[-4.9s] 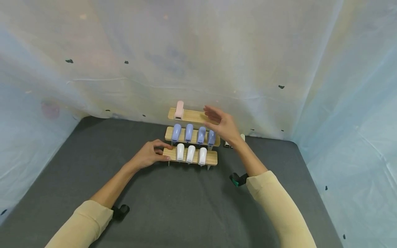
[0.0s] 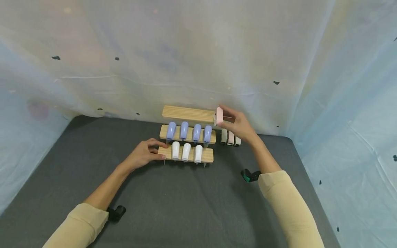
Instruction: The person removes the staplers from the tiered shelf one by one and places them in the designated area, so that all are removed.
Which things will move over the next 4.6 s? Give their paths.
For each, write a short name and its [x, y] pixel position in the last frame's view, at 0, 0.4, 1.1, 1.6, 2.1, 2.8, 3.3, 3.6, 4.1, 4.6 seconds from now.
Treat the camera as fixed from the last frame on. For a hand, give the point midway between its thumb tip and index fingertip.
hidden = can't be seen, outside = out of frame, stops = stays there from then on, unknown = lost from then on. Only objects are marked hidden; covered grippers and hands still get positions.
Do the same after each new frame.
pink mini stapler: hidden [225, 118] [238, 125] [243, 131] [248, 134] [247, 138] stops

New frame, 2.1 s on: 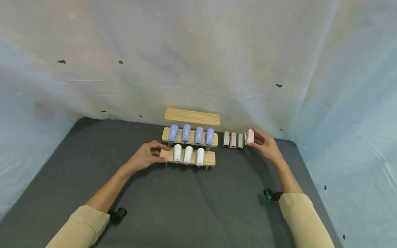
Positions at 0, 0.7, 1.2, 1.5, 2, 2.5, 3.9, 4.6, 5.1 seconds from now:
right hand: [248, 135] [247, 140] [246, 141] [245, 141] [245, 141] [246, 140] [233, 137] [222, 138] [215, 137]

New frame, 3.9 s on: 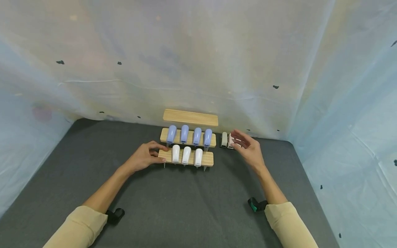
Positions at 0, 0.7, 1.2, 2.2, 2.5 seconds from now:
right hand: [231, 138] [220, 138] [213, 138] [205, 137] [206, 137]

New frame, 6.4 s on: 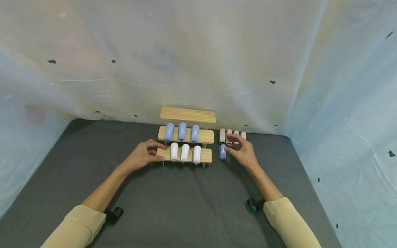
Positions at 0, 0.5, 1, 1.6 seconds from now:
right hand: [224, 143] [219, 140] [211, 137] [200, 134]

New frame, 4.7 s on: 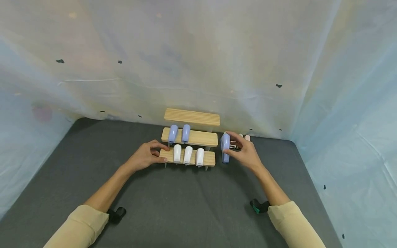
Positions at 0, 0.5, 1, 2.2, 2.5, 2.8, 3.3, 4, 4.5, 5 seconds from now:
lavender-blue mini stapler: [226, 142] [232, 146] [234, 150] [234, 156] [233, 156] [234, 156] [234, 159] [234, 159] [234, 159] hidden
right hand: [222, 142] [229, 147] [232, 150] [231, 155] [230, 155] [231, 154] [232, 146] [217, 140] [208, 135] [197, 133]

